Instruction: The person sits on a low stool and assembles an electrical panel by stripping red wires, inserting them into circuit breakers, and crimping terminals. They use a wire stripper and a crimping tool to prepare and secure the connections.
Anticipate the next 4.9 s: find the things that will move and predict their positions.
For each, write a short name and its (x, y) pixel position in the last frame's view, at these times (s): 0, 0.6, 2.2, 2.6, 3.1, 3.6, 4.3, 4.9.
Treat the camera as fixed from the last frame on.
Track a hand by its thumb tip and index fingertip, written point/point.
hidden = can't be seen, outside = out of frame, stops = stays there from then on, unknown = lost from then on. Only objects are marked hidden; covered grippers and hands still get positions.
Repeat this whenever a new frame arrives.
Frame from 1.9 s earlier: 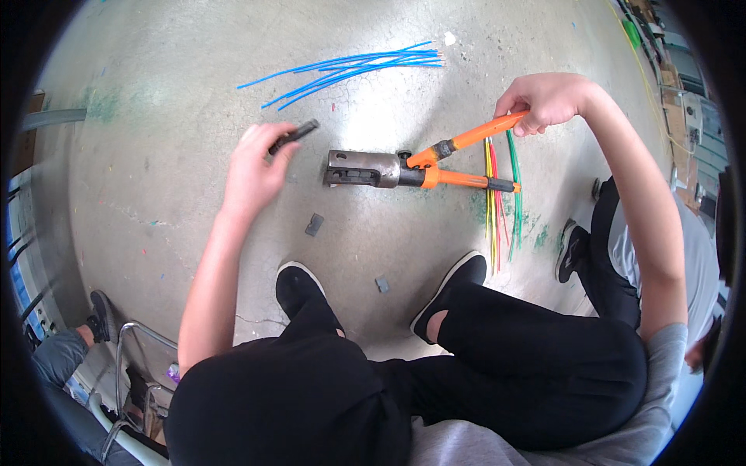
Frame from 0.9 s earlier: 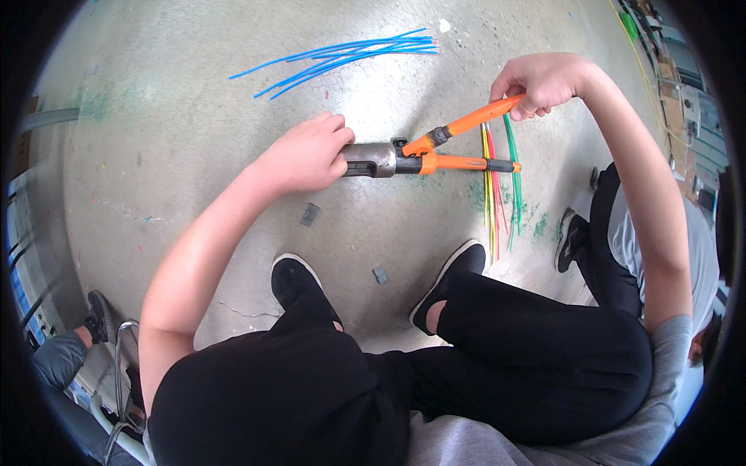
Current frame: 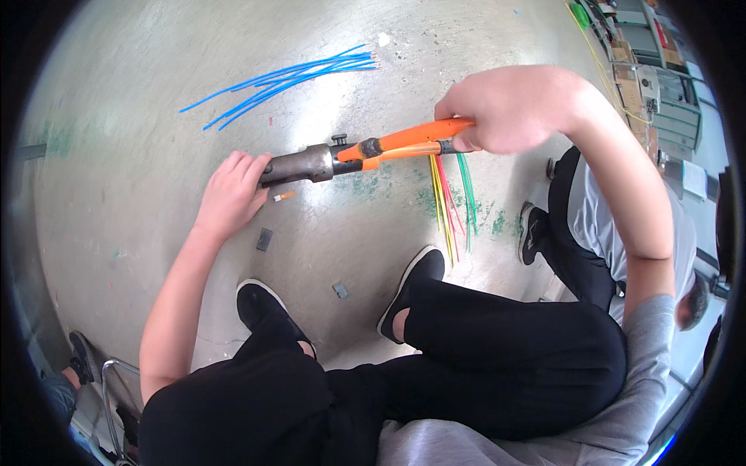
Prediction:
orange-handled hydraulic crimping tool: (356, 157) (350, 156) (390, 165) (382, 164) (390, 155) (428, 154) stops
bunch of green wires with metal terminal: (467, 186) (467, 186) (457, 170) (452, 165) (450, 146) (370, 111) outside (433, 84)
left hand: (260, 190)/(269, 156) (340, 181)/(344, 168) (371, 223)/(360, 215) (358, 224)/(340, 205) (383, 214)/(384, 173) (387, 87)/(406, 126) (555, 13)/outside (479, 99)/(445, 113)
right hand: (464, 142)/(463, 136) (451, 219)/(443, 229) (462, 168)/(467, 165) (453, 166)/(458, 166) (453, 144)/(455, 141) (437, 169)/(435, 182) (657, 94)/(633, 49) (599, 114)/(604, 104)

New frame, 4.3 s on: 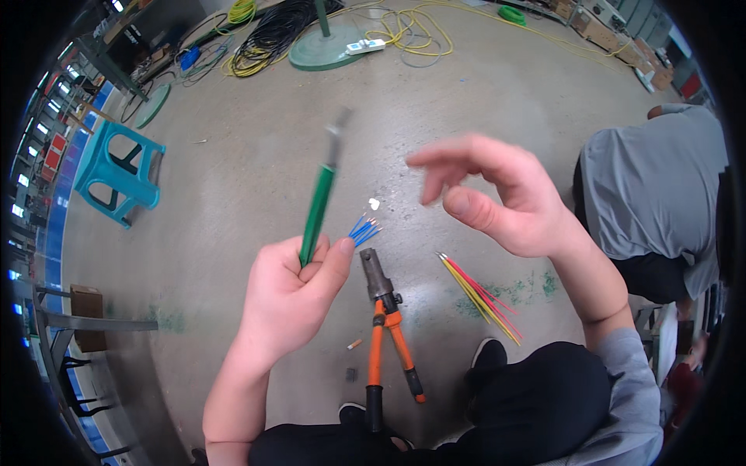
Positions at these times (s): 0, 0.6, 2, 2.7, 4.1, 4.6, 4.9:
orange-handled hydraulic crimping tool: (387, 312) (387, 312) (383, 316) (403, 310) (422, 308) (426, 308) (437, 304)
dark metal locking pin: hidden hidden (373, 252) (384, 253) (398, 258) stops
bunch of green wires with metal terminal: (308, 247) (351, 290) (297, 337) (335, 324) (368, 333) (362, 332) (361, 330)
left hand: (344, 245)/(308, 288) (374, 286)/(359, 305) (330, 304)/(328, 307) (368, 292)/(369, 296) (396, 296)/(397, 295) stops
right hand: (441, 210)/(418, 180) (456, 232)/(443, 233) (487, 343)/(484, 339) (506, 338)/(500, 324) (512, 322)/(519, 355) (517, 327)/(526, 353) (519, 344)/(527, 358)

